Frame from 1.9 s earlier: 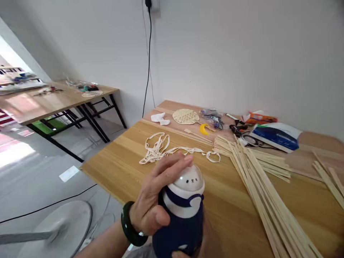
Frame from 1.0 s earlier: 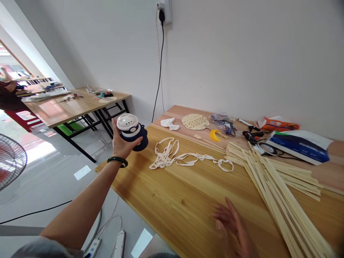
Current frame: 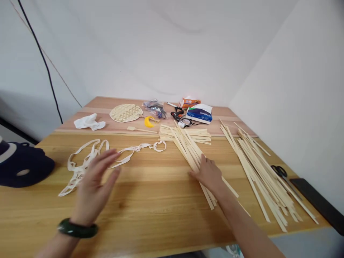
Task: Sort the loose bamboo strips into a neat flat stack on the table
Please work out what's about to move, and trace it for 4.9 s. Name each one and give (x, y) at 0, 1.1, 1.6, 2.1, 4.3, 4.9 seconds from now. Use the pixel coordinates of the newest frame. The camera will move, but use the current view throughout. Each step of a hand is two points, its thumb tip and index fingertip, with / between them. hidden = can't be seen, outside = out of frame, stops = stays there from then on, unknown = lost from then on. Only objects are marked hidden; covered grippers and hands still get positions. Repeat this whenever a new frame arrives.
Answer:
bundle of bamboo strips: (195, 159) (215, 164) (227, 106) (198, 139) (186, 139) (152, 158)
left hand: (123, 169)/(121, 157) (190, 171)/(187, 168) (247, 131)/(225, 127) (214, 144)/(207, 139) unknown
right hand: (192, 170)/(202, 155) (206, 163)/(210, 170) (200, 136)/(203, 149) (184, 152)/(183, 136) (187, 148)/(191, 131) (199, 147)/(199, 146)

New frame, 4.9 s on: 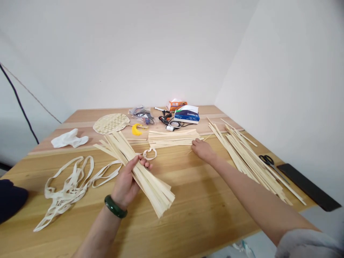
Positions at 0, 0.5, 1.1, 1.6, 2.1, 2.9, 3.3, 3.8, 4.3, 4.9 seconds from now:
bundle of bamboo strips: (137, 171) (145, 187) (148, 188) (149, 183) (148, 184) (149, 185) (148, 184) (144, 186) (148, 193) (149, 163)
left hand: (141, 157)/(141, 157) (152, 172)/(154, 169) (153, 177)/(159, 170) (146, 176)/(160, 165) (147, 173)/(156, 170) (150, 174)/(158, 168) (152, 175)/(159, 168) (150, 171)/(151, 169) (150, 171)/(152, 177) (151, 171)/(158, 167)

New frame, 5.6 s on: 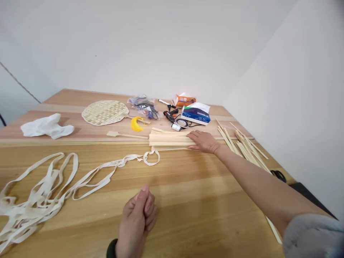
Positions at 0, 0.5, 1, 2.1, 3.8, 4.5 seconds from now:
bundle of bamboo strips: hidden hidden hidden hidden (280, 174) (260, 156)
left hand: (156, 186)/(146, 211) (159, 188)/(150, 212) (154, 187)/(151, 211) (167, 200)/(157, 178) (169, 197)/(165, 184) (249, 193)/(236, 154)
right hand: (187, 147)/(186, 137) (193, 151)/(192, 137) (203, 146)/(203, 147) outside (277, 138)/(272, 145) (261, 150)/(249, 146)

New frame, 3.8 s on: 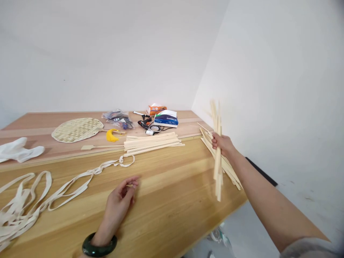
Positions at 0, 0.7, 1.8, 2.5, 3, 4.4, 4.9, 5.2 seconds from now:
bundle of bamboo strips: (218, 150) (194, 139) (195, 131) (183, 132) (182, 137) (152, 148) (128, 176) (136, 186)
left hand: (138, 182)/(138, 177) (192, 164)/(185, 142) (196, 142)/(193, 133) (184, 146)/(181, 136) (185, 147)/(180, 139) (159, 133)/(157, 138) (133, 157)/(134, 156) (127, 163)/(134, 158)
right hand: (212, 127)/(210, 132) (188, 134)/(187, 133) (192, 124)/(187, 124) (192, 115)/(203, 100) (199, 105)/(193, 101) unknown

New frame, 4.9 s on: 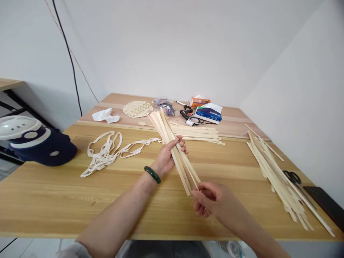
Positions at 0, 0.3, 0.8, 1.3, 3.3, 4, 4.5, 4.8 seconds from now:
bundle of bamboo strips: (175, 152) (177, 162) (175, 166) (180, 159) (176, 166) (178, 168) (174, 164) (172, 167)
left hand: (181, 138)/(182, 138) (175, 142)/(179, 140) (179, 148)/(180, 145) (182, 150)/(180, 147) (185, 153)/(181, 150) (181, 153)/(180, 156) (177, 150)/(176, 150) (175, 150)/(177, 149)
right hand: (190, 186)/(192, 199) (214, 200)/(208, 217) (190, 175)/(188, 177) (180, 166)/(178, 172) (172, 139)/(172, 144) (194, 144)/(193, 149) (238, 210)/(237, 224) unknown

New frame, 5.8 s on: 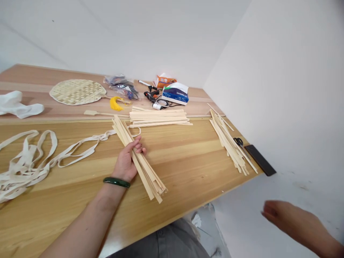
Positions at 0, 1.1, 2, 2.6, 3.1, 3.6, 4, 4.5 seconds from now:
bundle of bamboo strips: (138, 158) (139, 158) (212, 126) (157, 123) (156, 116) (158, 118) stops
tangled cream ribbon: (32, 161) (32, 161) (32, 161) (32, 161) (32, 161) (33, 160) (30, 160) (54, 151)
left hand: (139, 142)/(140, 137) (139, 144)/(142, 139) (205, 147)/(201, 145) (169, 124)/(176, 128) (172, 128)/(172, 126) (135, 145)/(136, 140) (109, 149)/(112, 152) (113, 160)/(111, 157)
right hand: (261, 210)/(260, 213) (268, 210)/(252, 194) (212, 143)/(201, 138) (173, 151)/(172, 130) (177, 125)/(175, 124) (174, 121)/(176, 115) (175, 120)/(176, 116) (177, 121)/(179, 113)

